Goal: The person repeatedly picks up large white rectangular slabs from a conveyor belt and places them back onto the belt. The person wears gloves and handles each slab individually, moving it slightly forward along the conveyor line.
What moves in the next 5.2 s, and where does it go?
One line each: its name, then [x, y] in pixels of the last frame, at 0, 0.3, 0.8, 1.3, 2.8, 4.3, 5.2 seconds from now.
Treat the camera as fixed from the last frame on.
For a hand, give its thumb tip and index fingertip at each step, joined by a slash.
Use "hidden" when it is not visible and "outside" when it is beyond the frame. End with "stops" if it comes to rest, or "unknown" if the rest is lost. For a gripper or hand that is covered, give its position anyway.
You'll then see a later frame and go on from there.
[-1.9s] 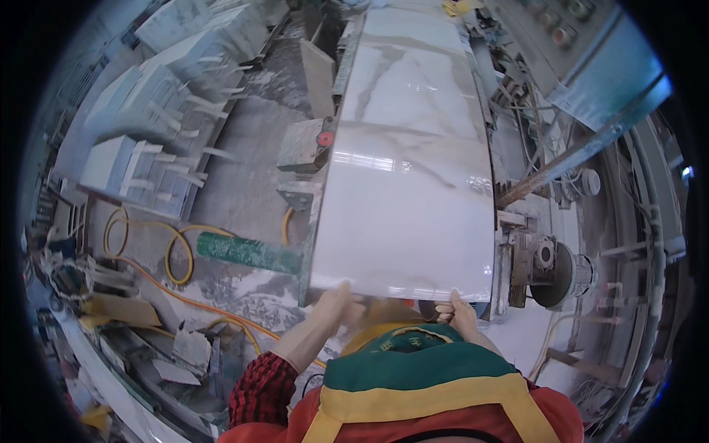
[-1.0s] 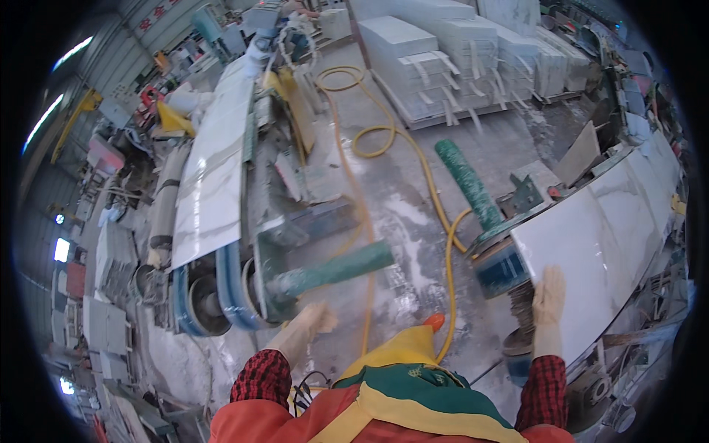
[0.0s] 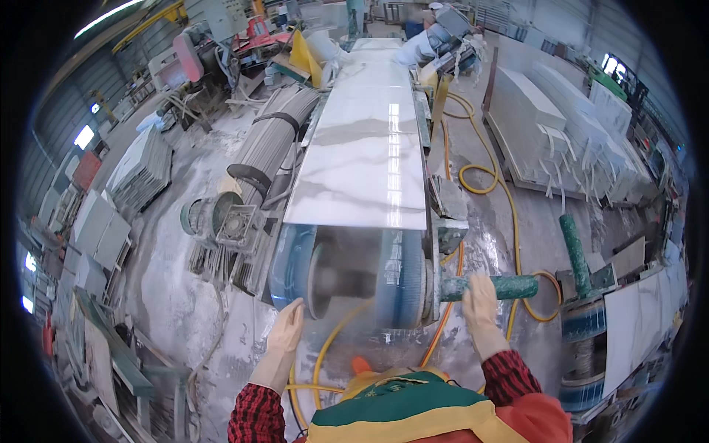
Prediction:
left hand: [300, 308]/[299, 302] [300, 281]/[296, 265] [305, 256]/[299, 235] [315, 234]/[313, 217] [313, 242]/[310, 223] [310, 249]/[308, 231] [310, 253]/[308, 235]
right hand: [469, 292]/[472, 277] [399, 242]/[405, 224] [390, 226]/[396, 212] [400, 229]/[402, 218] [403, 229]/[406, 215] [401, 233]/[404, 222] [402, 239]/[405, 227]

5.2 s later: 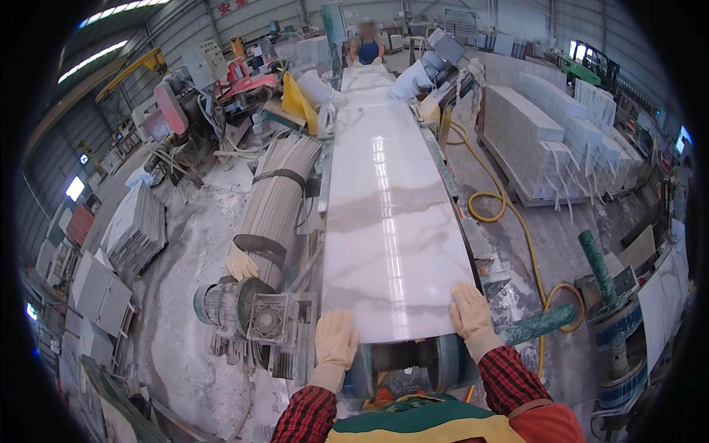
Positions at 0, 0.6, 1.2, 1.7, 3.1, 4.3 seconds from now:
white marble slab with grey veins: [389, 220] [392, 220] [391, 222] [394, 224] [393, 230] [393, 237]
left hand: [357, 333]/[351, 314] [360, 327]/[357, 307] [364, 308]/[359, 287] [360, 309]/[357, 289] [360, 315]/[357, 296] [358, 321]/[355, 304]
right hand: [454, 304]/[456, 291] [447, 304]/[452, 282] [443, 297]/[450, 273] [443, 299]/[449, 276] [445, 306]/[452, 282] [454, 308]/[453, 291]

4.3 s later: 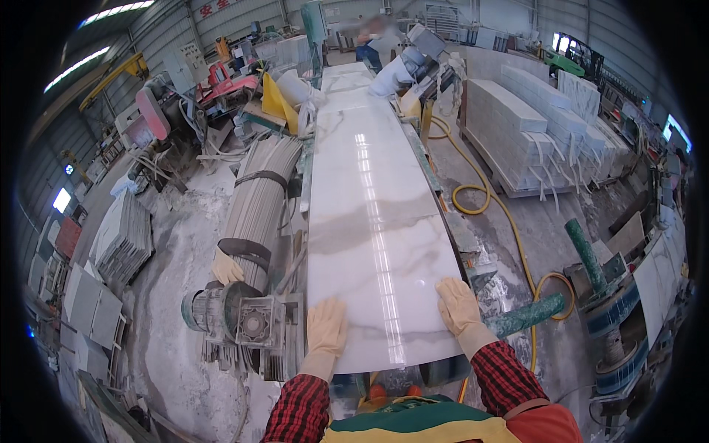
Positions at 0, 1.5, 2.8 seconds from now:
white marble slab with grey veins: [377, 234] [378, 240] [382, 248]
left hand: [346, 320]/[342, 303] [346, 327]/[344, 313] [345, 338]/[342, 324]
right hand: [441, 302]/[440, 286] [444, 311]/[443, 296] [459, 373]/[460, 356]

